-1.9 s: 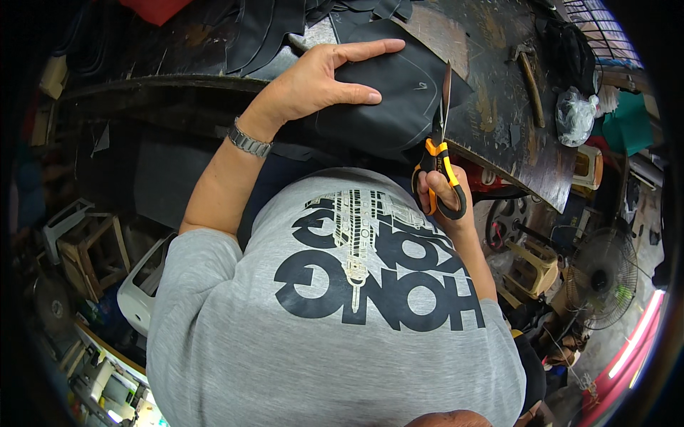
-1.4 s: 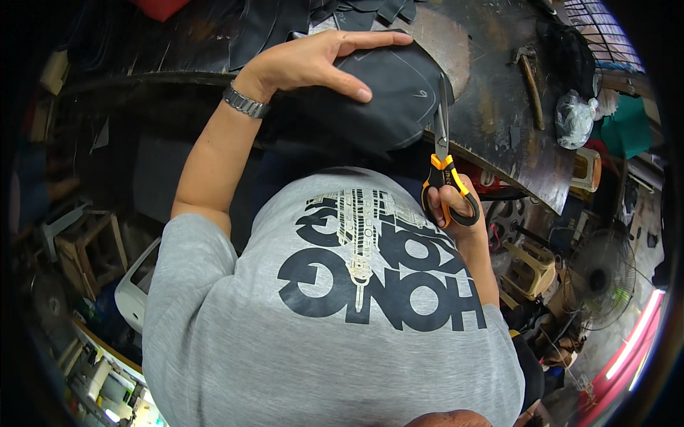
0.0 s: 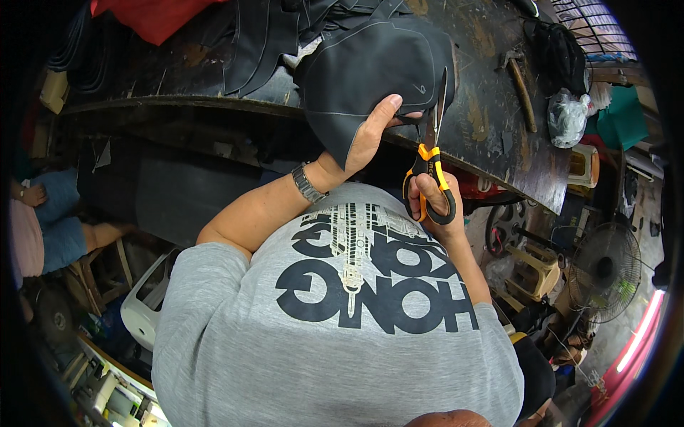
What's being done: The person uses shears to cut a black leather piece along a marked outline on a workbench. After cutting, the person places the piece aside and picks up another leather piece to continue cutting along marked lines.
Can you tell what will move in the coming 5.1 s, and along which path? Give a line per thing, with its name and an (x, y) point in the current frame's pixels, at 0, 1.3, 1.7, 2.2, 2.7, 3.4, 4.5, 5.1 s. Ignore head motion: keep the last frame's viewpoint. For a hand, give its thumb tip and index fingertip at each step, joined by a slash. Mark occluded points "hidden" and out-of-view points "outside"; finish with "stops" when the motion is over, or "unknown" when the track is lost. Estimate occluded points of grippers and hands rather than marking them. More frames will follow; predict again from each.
yellow and black shears: (432, 144) (442, 130) (443, 127) (450, 125) (445, 140) (432, 152) (436, 150) (429, 158)
black leather piece with marked outline: (372, 77) (378, 88) (378, 90) (381, 85) (381, 70) (376, 73) (383, 92) (379, 100)
left hand: (398, 100)/(414, 95) (393, 120)/(399, 114) (393, 126)/(401, 118) (392, 120)/(400, 113) (367, 113)/(384, 97) (360, 107)/(365, 101) (370, 126)/(372, 127) (362, 113)/(359, 120)
right hand: (416, 175)/(414, 189) (429, 154)/(420, 172) (431, 149)/(420, 166) (442, 149)/(424, 165) (436, 170)/(430, 185) (424, 185)/(419, 195) (434, 179)/(418, 191) (433, 195)/(418, 200)

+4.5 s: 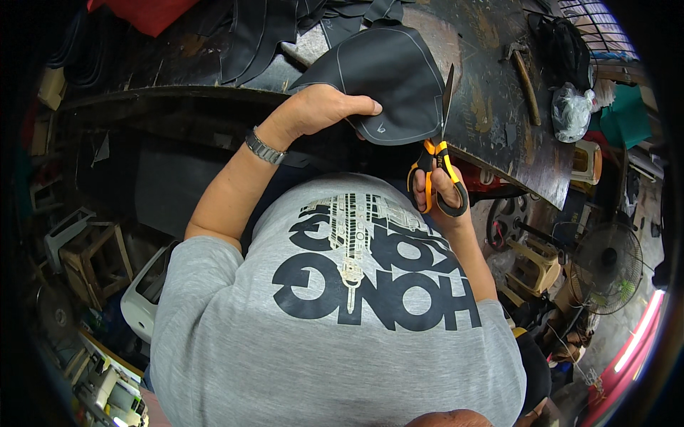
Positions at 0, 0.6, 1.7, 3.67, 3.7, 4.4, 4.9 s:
yellow and black shears: (439, 140) (432, 148) (428, 145) (430, 150) (428, 150) (427, 140) (430, 129)
black leather piece with marked outline: (385, 80) (381, 88) (379, 67) (386, 96) (386, 96) (384, 96) (384, 104)
left hand: (372, 115)/(374, 115) (363, 101)/(360, 108) (379, 74)/outside (377, 112)/(386, 57) (376, 108)/(386, 59) (378, 107)/(385, 56) (379, 122)/(390, 70)
right hand: (437, 170)/(421, 181) (436, 186)/(420, 191) (422, 175)/(417, 191) (408, 183)/(415, 194) (407, 184)/(415, 195) (407, 166)/(408, 185) (418, 158)/(408, 166)

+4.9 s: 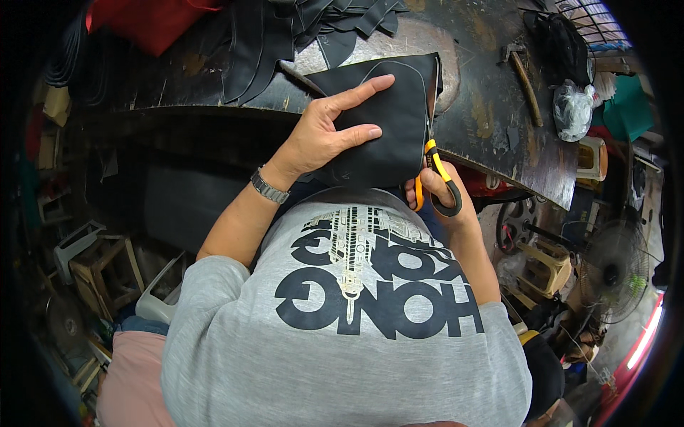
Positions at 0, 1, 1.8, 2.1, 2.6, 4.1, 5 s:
yellow and black shears: (430, 139) (429, 136) (425, 144) (420, 154) (435, 132) (442, 129) (440, 152)
black leather piece with marked outline: (383, 117) (374, 121) (352, 134) (336, 134) (376, 88) (390, 82) (388, 77)
left hand: (379, 136)/(387, 83) (372, 135)/(383, 81) (351, 140)/(378, 89) (337, 139)/(373, 89) (406, 124)/(421, 100) (406, 111)/(420, 102) (405, 100)/(409, 84)
right hand: (419, 169)/(410, 177) (414, 170)/(412, 178) (418, 183)/(423, 190) (423, 194)/(425, 202) (407, 162)/(409, 174) (428, 154)/(416, 165) (424, 181)/(422, 193)

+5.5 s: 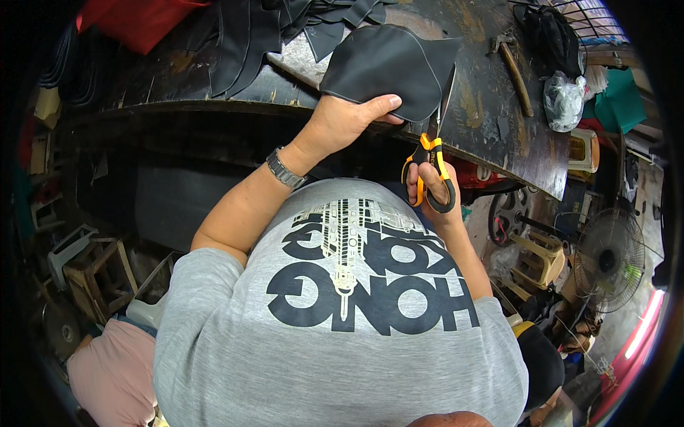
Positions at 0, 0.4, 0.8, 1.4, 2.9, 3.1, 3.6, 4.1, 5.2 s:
yellow and black shears: (433, 135) (427, 146) (425, 137) (419, 144) (420, 132) (418, 135) (425, 126) (421, 134) (519, 101)
black leather piece with marked outline: (385, 69) (382, 65) (379, 63) (374, 62) (378, 87) (375, 85) (378, 91) (376, 93) outside
left hand: (397, 100)/(398, 83) (391, 88)/(390, 72) (396, 100)/(389, 74) (388, 98)/(384, 73) (391, 124)/(393, 91) (382, 110)/(383, 84) (384, 116)/(384, 96) (383, 119)/(382, 97) unknown
right hand: (420, 165)/(413, 177) (408, 179)/(412, 187) (413, 169)/(407, 178) (397, 177)/(405, 189) (401, 163)/(403, 175) (398, 167)/(406, 180) (408, 151)/(402, 163) (396, 161)/(402, 173) (490, 97)/(487, 99)

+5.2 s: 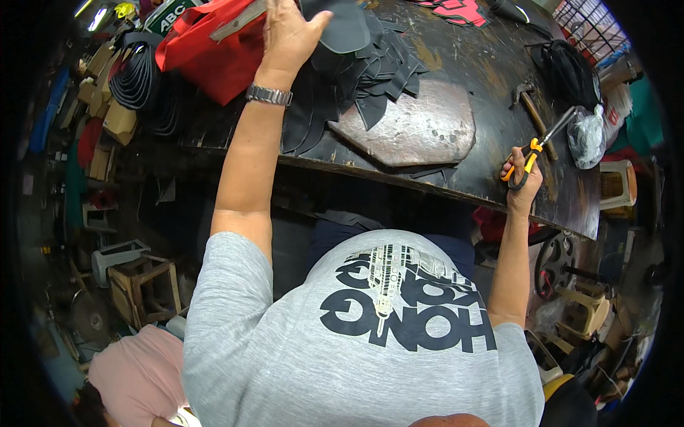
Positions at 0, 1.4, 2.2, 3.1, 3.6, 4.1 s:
yellow and black shears: (537, 146) (497, 114) (493, 87) (482, 70) (473, 76) (473, 76)
left hand: (333, 11)/outside (444, 213)/(458, 210) (453, 214)/(460, 210) (447, 219)/(452, 209) (439, 226)/(453, 217) (404, 205)/(412, 200)
right hand: (515, 148)/(513, 150) (482, 134)/(497, 150) (480, 99)/(504, 113) (490, 87)/(498, 86) (385, 202)/(380, 179) (356, 209)/(343, 194)

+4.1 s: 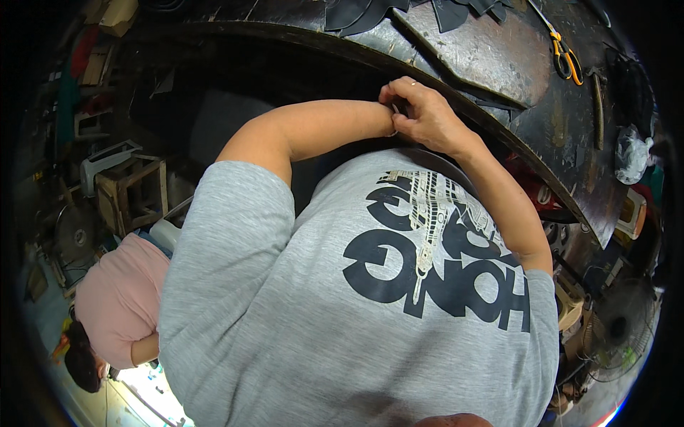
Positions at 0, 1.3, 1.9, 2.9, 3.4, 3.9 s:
left hand: (441, 130)/(449, 127) (440, 111)/(441, 105) (374, 121)/(349, 106) unknown
right hand: (398, 118)/(385, 96) (296, 167)/(286, 141) (537, 49)/(538, 40) (539, 58)/(546, 50) stops

